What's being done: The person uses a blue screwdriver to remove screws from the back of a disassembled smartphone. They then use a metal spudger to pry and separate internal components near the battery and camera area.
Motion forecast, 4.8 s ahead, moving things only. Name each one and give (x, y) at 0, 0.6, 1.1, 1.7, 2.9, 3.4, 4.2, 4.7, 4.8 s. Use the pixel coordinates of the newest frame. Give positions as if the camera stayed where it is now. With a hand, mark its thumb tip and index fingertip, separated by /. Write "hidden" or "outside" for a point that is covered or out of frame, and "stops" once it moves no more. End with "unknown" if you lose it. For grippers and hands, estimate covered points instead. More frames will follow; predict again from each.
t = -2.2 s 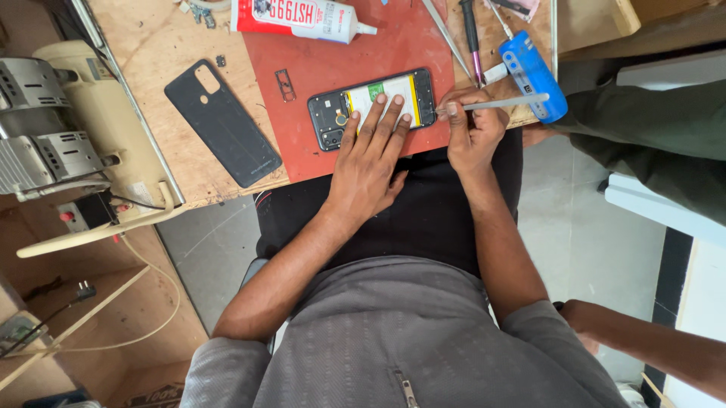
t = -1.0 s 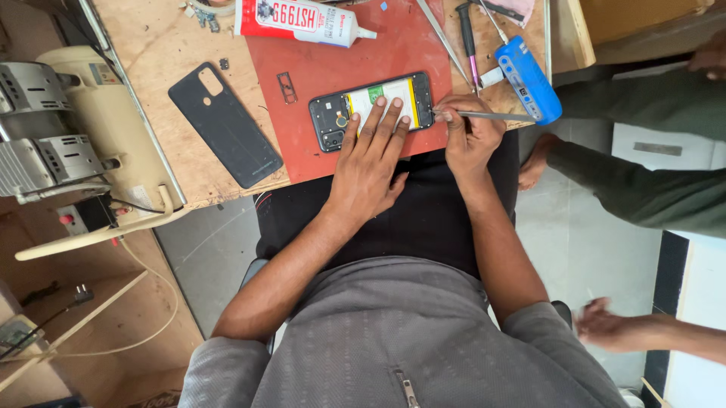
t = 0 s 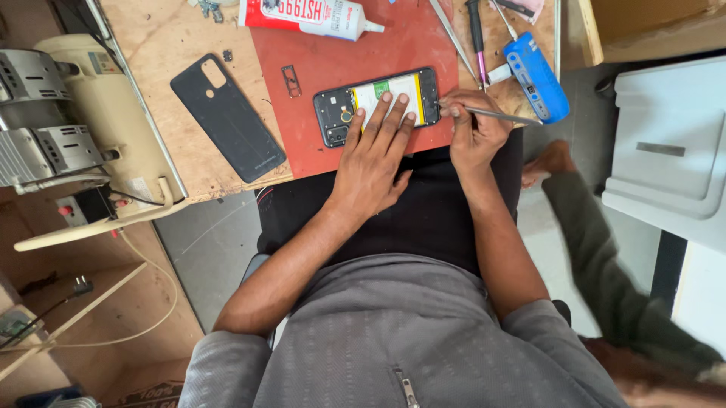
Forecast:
flat metal spudger: (491, 114) (493, 116) (492, 114) (493, 111) (499, 108) (497, 107) (504, 104) (507, 126) (484, 151)
left hand: (403, 177)/(409, 116) (403, 176)/(410, 115) (404, 177)/(410, 115) (403, 176)/(410, 115) (404, 177)/(411, 116) (405, 176)/(411, 113) (405, 175)/(413, 114) (418, 166)/(415, 127) (419, 170)/(415, 156)
right hand: (454, 99)/(452, 104) (453, 100)/(449, 102) (452, 99)/(450, 102) (452, 100)/(450, 104) (458, 99)/(453, 107) (454, 97)/(450, 101) (459, 97)/(454, 106) (456, 132)/(453, 138) (438, 159)/(435, 159)

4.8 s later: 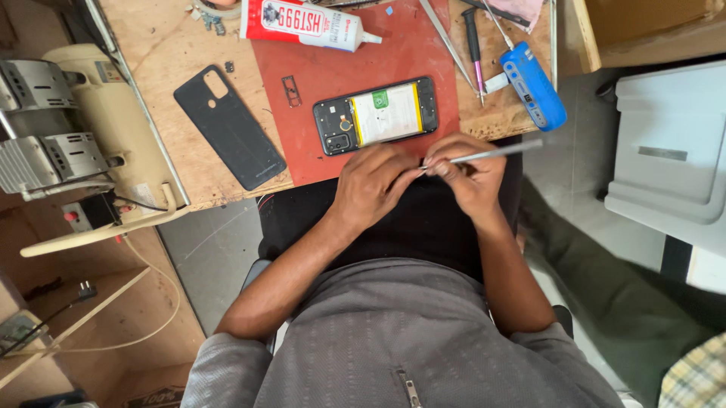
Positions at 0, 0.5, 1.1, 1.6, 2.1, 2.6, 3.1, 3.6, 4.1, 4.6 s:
flat metal spudger: (483, 155) (503, 142) (493, 122) (493, 119) (496, 113) (501, 109) (495, 112) (495, 109) stops
left hand: (418, 174)/(414, 160) (417, 187)/(403, 187) (411, 179)/(414, 133) (409, 178)/(413, 135) (409, 180)/(414, 134) (407, 179)/(413, 135) (405, 167)/(409, 130) stops
right hand: (437, 163)/(434, 163) (462, 131)/(458, 125) (451, 115)/(449, 108) (446, 116)/(446, 109) (445, 113)/(447, 104) (447, 111)/(453, 105) (442, 112)/(447, 106) (443, 110)/(447, 105) (443, 112)/(446, 105) (449, 108)/(454, 104)

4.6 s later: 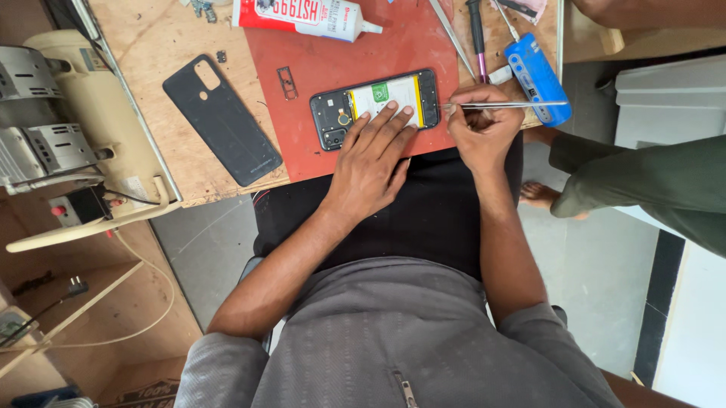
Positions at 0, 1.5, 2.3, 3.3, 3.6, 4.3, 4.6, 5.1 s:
flat metal spudger: (505, 104) (500, 103) (503, 109) (509, 103) (499, 104) (498, 105) (506, 108) (492, 142)
left hand: (405, 164)/(414, 128) (403, 165)/(412, 127) (402, 165)/(413, 128) (430, 157)/(434, 123) (443, 176)/(430, 167) (432, 167)/(432, 139) (429, 162)/(431, 136) (423, 163)/(407, 158)
right hand: (452, 104)/(458, 100) (445, 105)/(450, 101) (449, 115)/(450, 112) (454, 105)/(458, 102) (447, 105)/(454, 100) (441, 108)/(443, 102) (452, 103)/(455, 95) (443, 149)/(447, 143)

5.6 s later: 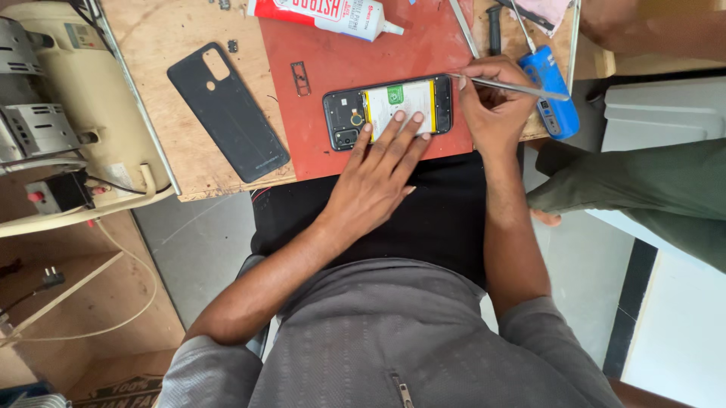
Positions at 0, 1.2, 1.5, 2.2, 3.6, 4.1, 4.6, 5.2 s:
flat metal spudger: (509, 87) (467, 128) (488, 114) (378, 115) (409, 97) (394, 141) (389, 110) (380, 127)
left hand: (411, 192)/(425, 130) (405, 184)/(421, 127) (405, 185)/(420, 129) (393, 186)/(410, 148) (321, 86)/(312, 87) (331, 146)/(325, 155) (356, 164)/(315, 89) (346, 158)/(321, 98)
right hand: (464, 77)/(468, 75) (451, 96)/(453, 91) (458, 88)/(454, 79) (340, 108)/(339, 100) (360, 90)/(362, 79) (356, 157)/(360, 146) (350, 108)/(352, 98) (351, 139)/(353, 135)

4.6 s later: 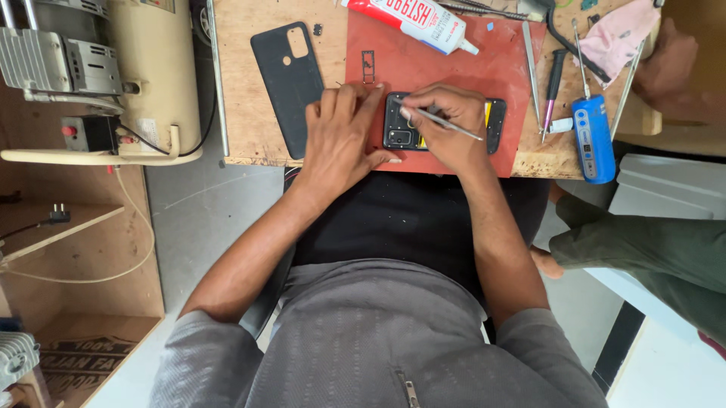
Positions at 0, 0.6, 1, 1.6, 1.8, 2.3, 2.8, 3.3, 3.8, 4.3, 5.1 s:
flat metal spudger: (440, 120) (428, 134) (426, 133) (448, 138) (490, 141) (541, 148) (520, 154) (524, 160) (508, 151) (486, 153) (490, 78)
left hand: (398, 164)/(380, 84) (388, 156)/(382, 94) (387, 155)/(383, 95) (389, 152)/(385, 98) (388, 153)/(385, 100) (390, 152)/(386, 114) (386, 148)/(388, 144) (392, 148)/(395, 119) (372, 132)/(358, 85) (355, 119)/(336, 79) (378, 139)/(376, 134)
right hand: (404, 111)/(408, 101) (398, 139)/(401, 135) (395, 142)/(397, 136) (413, 143)/(418, 139) (451, 139)/(453, 139) (494, 138)/(497, 142) (492, 137)/(494, 140) (489, 138)/(489, 144) (465, 136)/(465, 144) (446, 141)/(446, 145) (562, 32)/(577, 24)

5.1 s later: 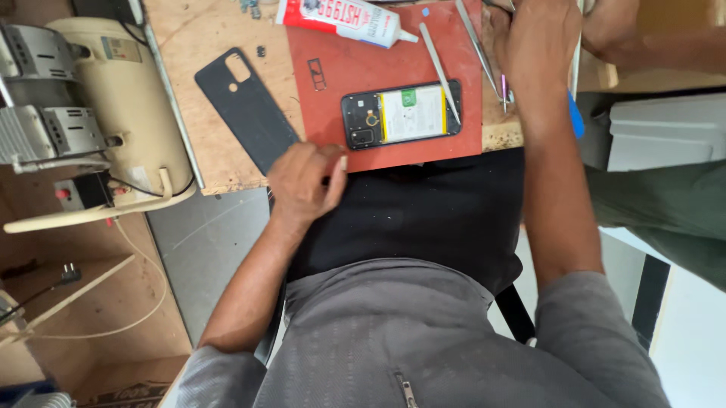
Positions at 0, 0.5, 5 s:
black-handled brush: (505, 6) hidden (486, 35)
left hand: (343, 152)/(338, 148) (379, 185)/(393, 167) outside
right hand: (506, 15)/(518, 5) outside/(491, 2) (498, 66)/(493, 44)

